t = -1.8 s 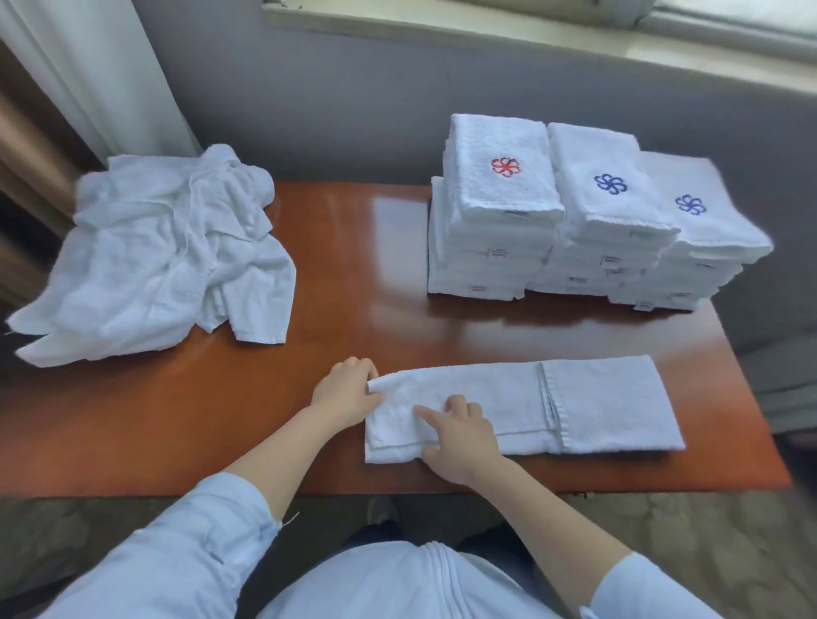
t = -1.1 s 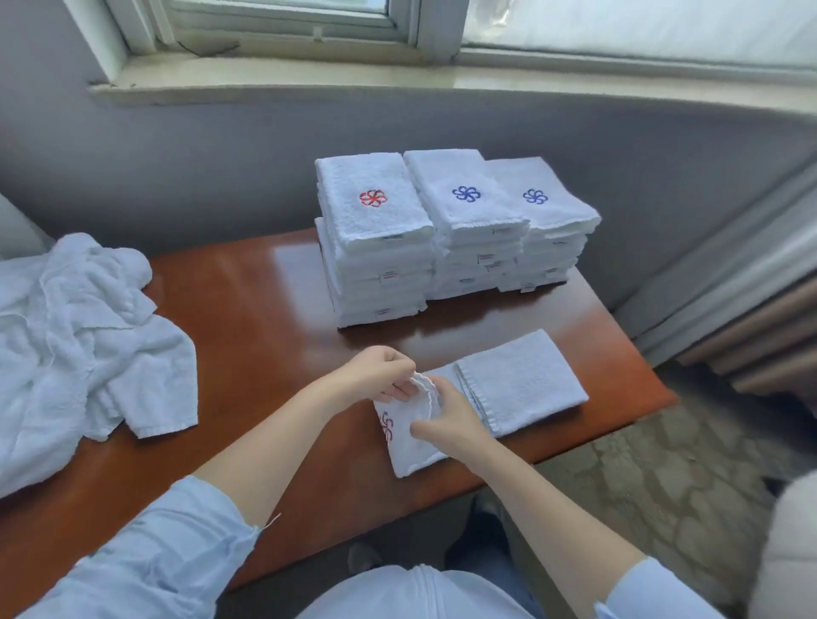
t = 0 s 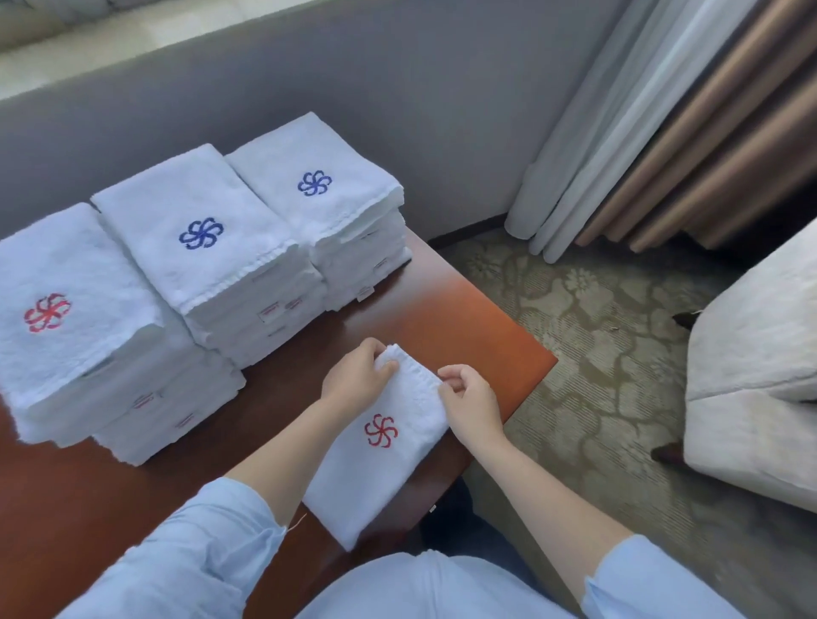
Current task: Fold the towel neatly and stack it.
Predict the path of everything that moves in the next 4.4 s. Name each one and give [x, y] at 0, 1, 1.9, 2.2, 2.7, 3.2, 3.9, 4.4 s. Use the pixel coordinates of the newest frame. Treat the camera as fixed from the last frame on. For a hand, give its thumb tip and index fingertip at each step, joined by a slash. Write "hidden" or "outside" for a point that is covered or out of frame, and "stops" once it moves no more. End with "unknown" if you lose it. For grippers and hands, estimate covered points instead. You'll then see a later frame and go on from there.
white towel with red pinwheel emblem: [377, 444] [311, 483] [307, 513] [303, 513] [308, 509] [334, 567] [358, 515] [365, 187]
left hand: [391, 358]/[384, 356] [340, 454]/[359, 444] [301, 503]/[255, 471] [322, 508]/[259, 467] [310, 542]/[258, 518] outside/[291, 564] [329, 604]/[288, 488] [328, 274]/[296, 159]
right hand: [445, 386]/[438, 372] [393, 493]/[384, 464] [318, 478]/[298, 435] [317, 484]/[294, 437] [337, 498]/[309, 440] [380, 568]/[345, 499] [418, 503]/[374, 415] [432, 193]/[374, 106]

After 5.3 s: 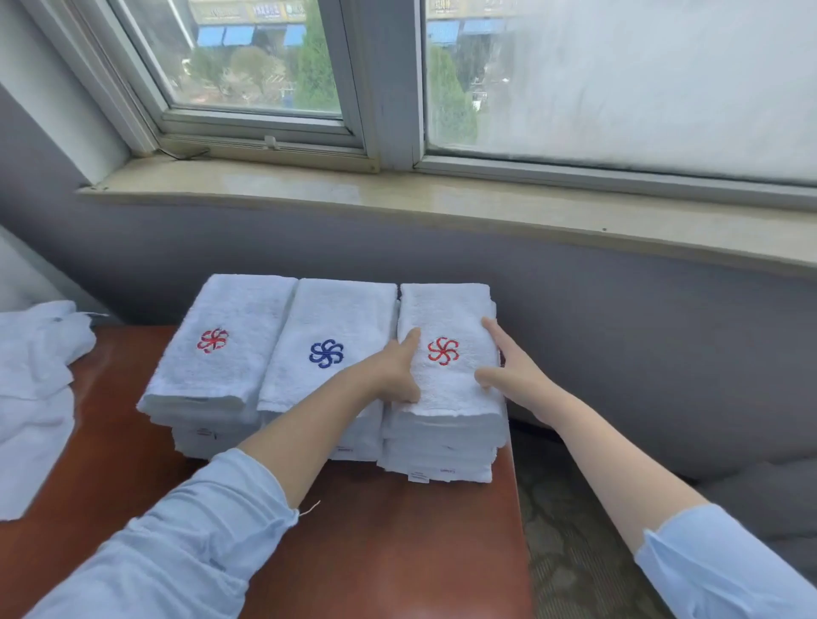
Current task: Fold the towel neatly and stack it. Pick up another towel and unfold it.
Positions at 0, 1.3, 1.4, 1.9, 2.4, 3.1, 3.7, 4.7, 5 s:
left hand: [407, 392]/[415, 325] outside outside outside outside outside outside outside outside
right hand: [482, 381]/[480, 320] outside outside outside outside outside outside outside outside

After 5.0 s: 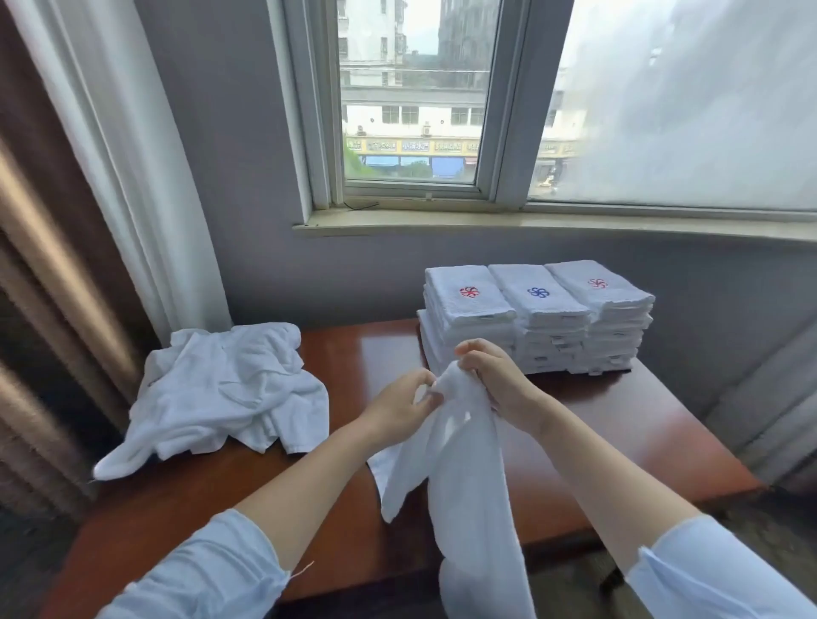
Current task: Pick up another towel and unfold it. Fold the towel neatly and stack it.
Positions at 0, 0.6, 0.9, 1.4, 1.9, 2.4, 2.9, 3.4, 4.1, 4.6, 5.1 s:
white towel with red flower emblem: [462, 479] [469, 417] [435, 342] [426, 434] [414, 474] [435, 453] [472, 447] [565, 420] [512, 429] [511, 438] [522, 461]
left hand: [444, 387]/[437, 394] [387, 305]/[389, 310] [334, 264]/[345, 266] [378, 425]/[368, 441] [439, 435]/[445, 438] [495, 417]/[503, 406] [527, 391]/[530, 392] [611, 374]/[625, 382] [587, 443]/[591, 442] [626, 511]/[607, 495] [614, 533]/[609, 529]
right hand: [462, 365]/[455, 355] [528, 394]/[530, 398] [511, 281]/[506, 287] [463, 455]/[456, 460] [507, 456]/[497, 446] [544, 446]/[547, 429] [547, 413]/[561, 409] [668, 396]/[677, 388] [643, 438]/[623, 423] [685, 451]/[665, 446] [746, 496]/[720, 494]

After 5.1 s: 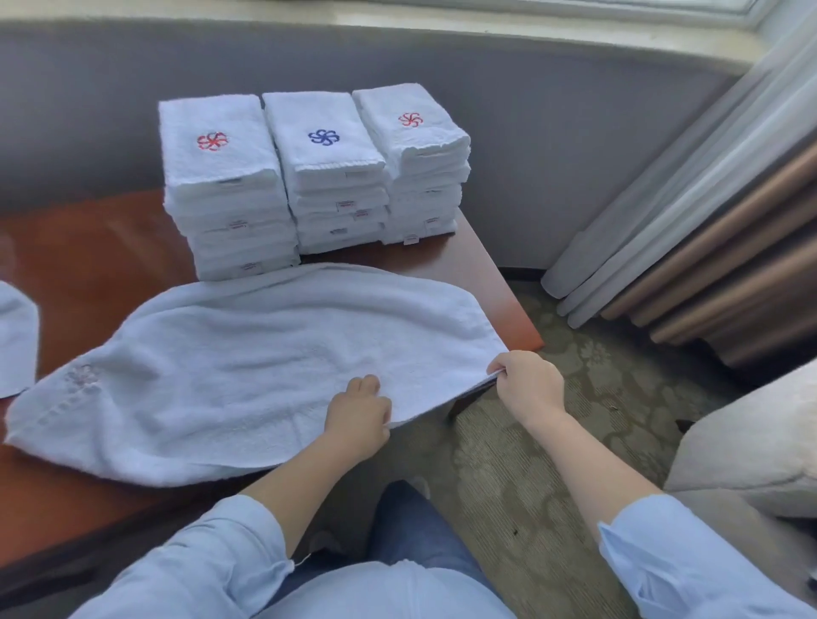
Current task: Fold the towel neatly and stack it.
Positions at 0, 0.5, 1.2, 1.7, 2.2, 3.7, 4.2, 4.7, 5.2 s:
white towel with red flower emblem: [268, 373] [308, 363] [289, 323] [290, 322] [335, 332] [319, 338] [304, 351] [304, 348] [284, 363]
left hand: [381, 421]/[381, 415] [388, 360]/[381, 364] [371, 304]/[367, 306] [373, 325]/[393, 318] [427, 340]/[442, 322] [129, 435]/[127, 442] [74, 487]/[64, 474] [96, 434]/[94, 453] [101, 418]/[82, 390]
right hand: [509, 365]/[490, 365] [517, 319]/[505, 321] [488, 287]/[479, 276] [455, 323]/[444, 321] [498, 327]/[482, 312] [165, 392]/[163, 394] [120, 400]/[99, 393] [147, 360]/[180, 359] [129, 375]/[118, 394]

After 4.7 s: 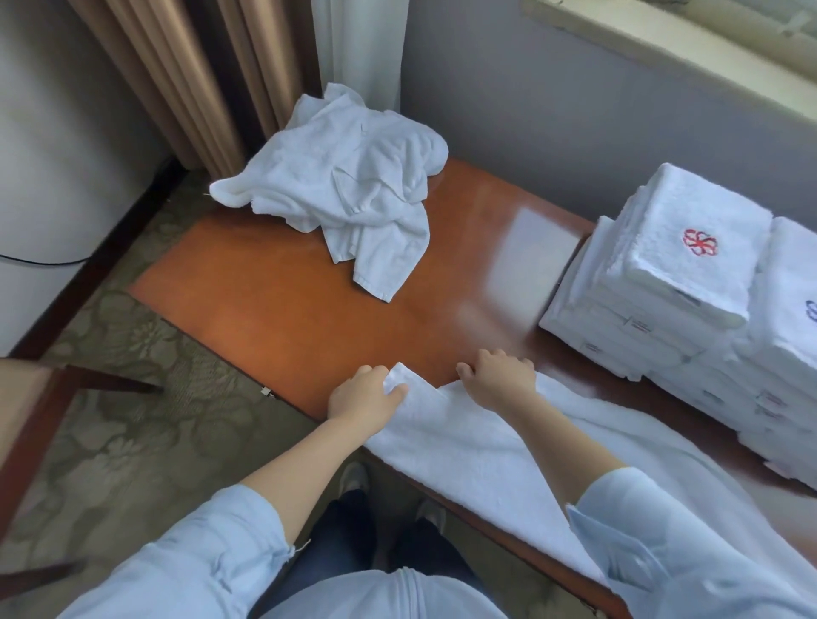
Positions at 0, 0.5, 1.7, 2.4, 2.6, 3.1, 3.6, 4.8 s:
white towel with red flower emblem: [587, 479] [572, 487] [546, 428] [546, 442] [555, 447] [561, 472] [561, 472] [588, 471]
left hand: [402, 382]/[386, 388] [421, 386]/[433, 362] [391, 358]/[395, 306] [372, 328]/[369, 333] [357, 321]/[365, 320] [434, 355]/[454, 354] [624, 447]/[640, 455] [717, 490]/[717, 487]
right hand: [467, 360]/[482, 374] [456, 367]/[439, 375] [475, 269]/[469, 266] [408, 304]/[405, 294] [389, 337]/[389, 327] [512, 403]/[503, 386] [705, 530]/[696, 504] [763, 548]/[751, 528]

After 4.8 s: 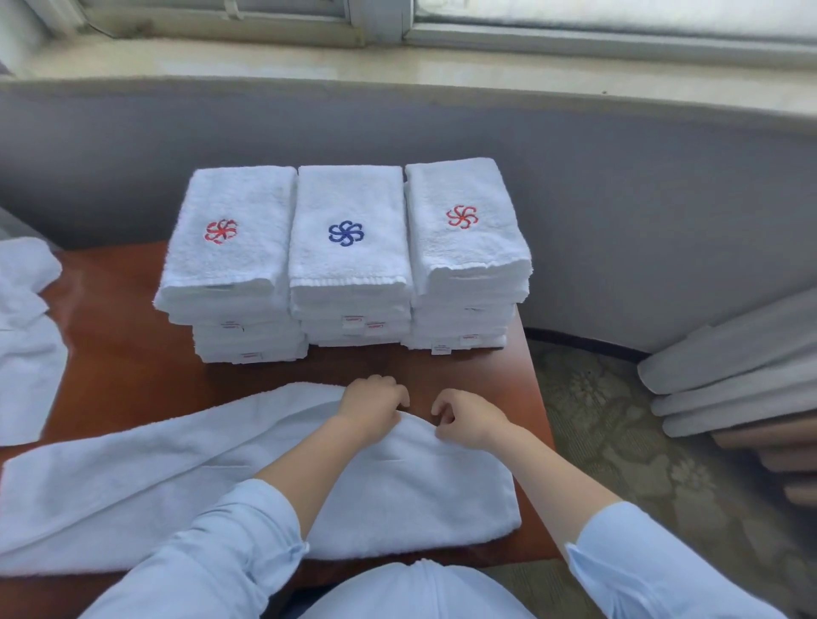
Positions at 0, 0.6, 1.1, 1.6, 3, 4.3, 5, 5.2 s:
white towel with red flower emblem: [274, 472] [278, 476] [269, 492] [259, 498] [330, 480] [259, 497] [270, 502] [255, 510]
left hand: [396, 406]/[406, 399] [407, 357]/[405, 363] [419, 387]/[419, 388] [435, 480]/[431, 486] [272, 494]/[281, 468] [149, 522]/[146, 531] [72, 534]/[100, 502] [36, 531]/[66, 530]
right hand: [443, 429]/[433, 417] [472, 363]/[480, 375] [499, 377]/[481, 371] [504, 477]/[489, 477] [335, 479]/[319, 461] [229, 535]/[224, 527] [168, 527]/[162, 516] [159, 540]/[148, 533]

